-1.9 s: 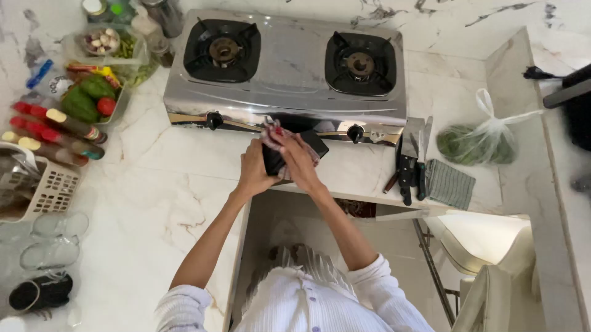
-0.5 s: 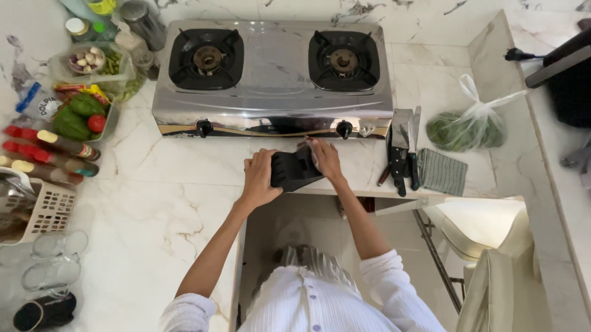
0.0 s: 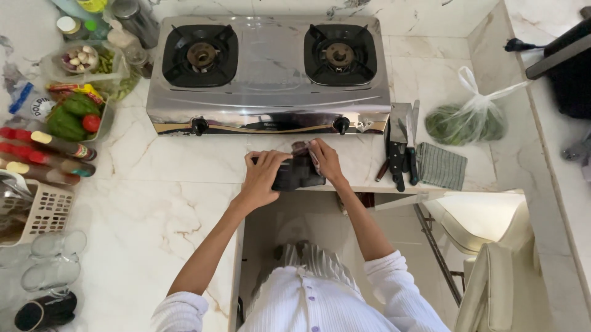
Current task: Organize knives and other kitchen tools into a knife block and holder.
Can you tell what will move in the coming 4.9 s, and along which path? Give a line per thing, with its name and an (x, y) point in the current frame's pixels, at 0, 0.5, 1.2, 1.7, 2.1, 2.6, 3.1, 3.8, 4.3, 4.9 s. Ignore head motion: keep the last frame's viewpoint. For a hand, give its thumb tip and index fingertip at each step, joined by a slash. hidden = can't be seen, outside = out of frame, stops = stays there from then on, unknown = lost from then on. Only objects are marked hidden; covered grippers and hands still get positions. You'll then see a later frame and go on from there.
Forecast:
black knife block: (295, 172) (293, 173) (288, 171) (268, 185) (269, 178) (275, 178) (279, 179) (269, 181) (274, 187) (270, 173)
red checkered cloth: (307, 154) (289, 151) (289, 163) (289, 155) (300, 181) (280, 166) (285, 166) (293, 165) (294, 169) (320, 131)
left hand: (276, 187)/(289, 156) (288, 202)/(291, 149) (283, 220)/(251, 161) (267, 216)/(243, 174) (264, 211)/(241, 168) (265, 210)/(245, 163) (267, 212)/(249, 167) (269, 186)/(236, 164) (273, 201)/(249, 168) (243, 183)/(228, 159)
right hand: (313, 140)/(311, 149) (296, 151)/(291, 147) (266, 175)/(263, 157) (281, 163)/(281, 146) (295, 185)/(295, 167) (259, 170)/(255, 154) (262, 167)/(258, 154) (293, 147)/(291, 143) (287, 157)/(284, 153) (337, 117)/(318, 107)

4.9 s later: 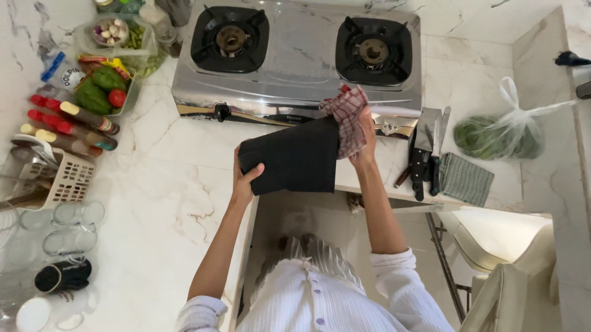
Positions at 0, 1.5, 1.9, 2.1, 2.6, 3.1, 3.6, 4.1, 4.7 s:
black knife block: (291, 159) (309, 142) (306, 138) (296, 146) (298, 147) (298, 150) (304, 145) (306, 164) (308, 168)
red checkered cloth: (347, 120) (349, 131) (333, 126) (311, 123) (309, 122) (303, 129) (316, 128) (324, 137) (316, 137)
left hand: (264, 166)/(250, 141) (318, 156)/(316, 118) (316, 163)/(286, 113) (310, 159)/(276, 121) (316, 161)/(293, 136) (320, 157)/(294, 134) (318, 159)/(296, 134) (306, 165)/(288, 137) (295, 164)/(297, 142)
right hand: (367, 107)/(348, 95) (354, 140)/(362, 118) (338, 137)/(344, 113) (313, 137)/(306, 124) (305, 131)/(306, 127) (297, 139)/(298, 138) (305, 121)/(318, 121) (321, 126)/(321, 126) (317, 140)/(317, 125)

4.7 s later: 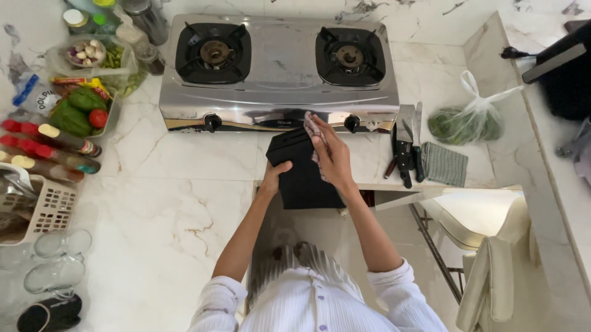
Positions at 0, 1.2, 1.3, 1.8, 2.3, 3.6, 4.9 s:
black knife block: (303, 169) (235, 168) (215, 176) (129, 229) (53, 246) (18, 182) (41, 93)
red checkered cloth: (314, 134) (269, 161) (254, 175) (179, 194) (161, 210) (173, 191) (173, 191)
clear glass spice jar: (151, 59) (151, 59) (151, 59) (151, 59) (151, 59) (151, 59) (158, 72)
left hand: (291, 165)/(290, 145) (252, 168)/(217, 164) (236, 174)/(199, 178) (163, 217)/(129, 235) (91, 225)/(55, 253) (66, 192)/(5, 204) (77, 110)/(27, 109)
right hand: (315, 136)/(314, 122) (269, 179)/(263, 161) (251, 186)/(244, 170) (181, 219)/(168, 202) (173, 215)/(144, 216) (64, 169)/outside (120, 68)/(107, 38)

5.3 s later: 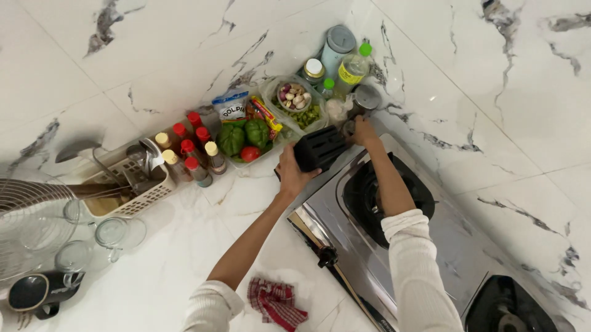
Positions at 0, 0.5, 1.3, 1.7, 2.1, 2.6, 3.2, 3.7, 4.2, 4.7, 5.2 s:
black knife block: (319, 150) (333, 134) (343, 131) (358, 130) (349, 144) (358, 132) (358, 132) (349, 145) (355, 131) (276, 182) (262, 200)
clear glass spice jar: (350, 128) (358, 122) (375, 114) (408, 114) (369, 126) (301, 161) (306, 160) (316, 165) stops
steel tumbler with gray lid: (365, 101) (365, 101) (365, 101) (365, 101) (365, 101) (365, 101) (365, 101) (365, 101) (363, 104) (361, 108) (360, 115)
left hand: (321, 172)/(298, 143) (336, 156)/(311, 131) (340, 158)/(317, 129) (365, 153)/(340, 126) (355, 162)/(327, 129) (309, 179)/(295, 153) (313, 174)/(296, 153) (307, 191)/(293, 162) (351, 172)/(318, 122) (286, 195)/(249, 165) (269, 212)/(235, 183)
right hand: (346, 142)/(358, 118) (357, 136)/(367, 113) (372, 122)/(388, 103) (405, 124)/(427, 100) (368, 139)/(383, 109) (302, 172)/(310, 139) (309, 169)/(312, 138) (380, 135)/(356, 114) (382, 146)/(369, 95) (367, 113)/(373, 84) (366, 128)/(370, 93)

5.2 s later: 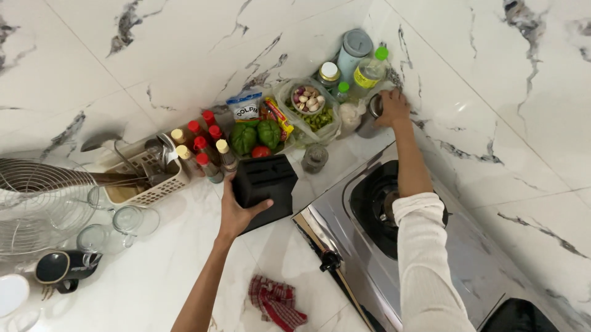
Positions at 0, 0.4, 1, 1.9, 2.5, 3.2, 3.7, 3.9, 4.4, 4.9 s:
black knife block: (265, 190) (275, 173) (352, 120) (403, 101) (394, 106) (395, 111) (390, 111) (389, 107) (391, 110) (394, 108)
steel tumbler with gray lid: (373, 115) (363, 142) (363, 143) (364, 144) (370, 140) (364, 144) stops
small translucent white bottle: (350, 115) (350, 115) (350, 115) (350, 115) (350, 115) (360, 107) (360, 104) (360, 104) (358, 106) (355, 117)
left hand: (271, 201)/(240, 173) (281, 185)/(247, 154) (352, 136)/(342, 81) (361, 151)/(366, 120) (365, 151)/(372, 130) (364, 118)/(358, 99) (356, 108)/(357, 96) (362, 107)/(360, 95) (360, 121)/(352, 105) (347, 150)/(342, 128)
right hand: (376, 126)/(381, 92) (364, 151)/(378, 119) (366, 142)/(367, 65) (413, 103)/(437, 60) (395, 108)/(415, 72) (400, 116)/(418, 79) (394, 119)/(410, 83) (391, 113)/(410, 80) (399, 123)/(419, 85) (406, 121)/(415, 102)

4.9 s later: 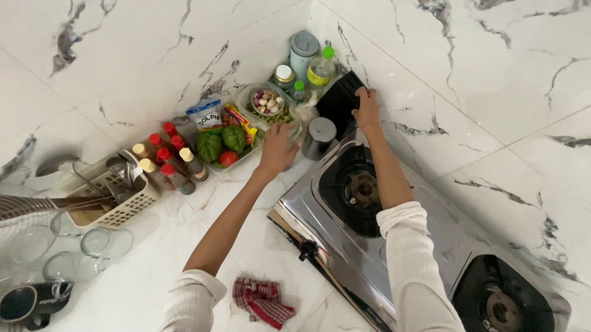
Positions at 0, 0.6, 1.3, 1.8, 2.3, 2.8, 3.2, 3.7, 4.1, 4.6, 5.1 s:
left hand: (299, 146)/(291, 125) (294, 212)/(289, 188) outside outside outside outside outside outside outside outside outside
right hand: (354, 112)/(358, 93) (354, 173)/(357, 152) outside outside outside outside outside outside outside outside outside

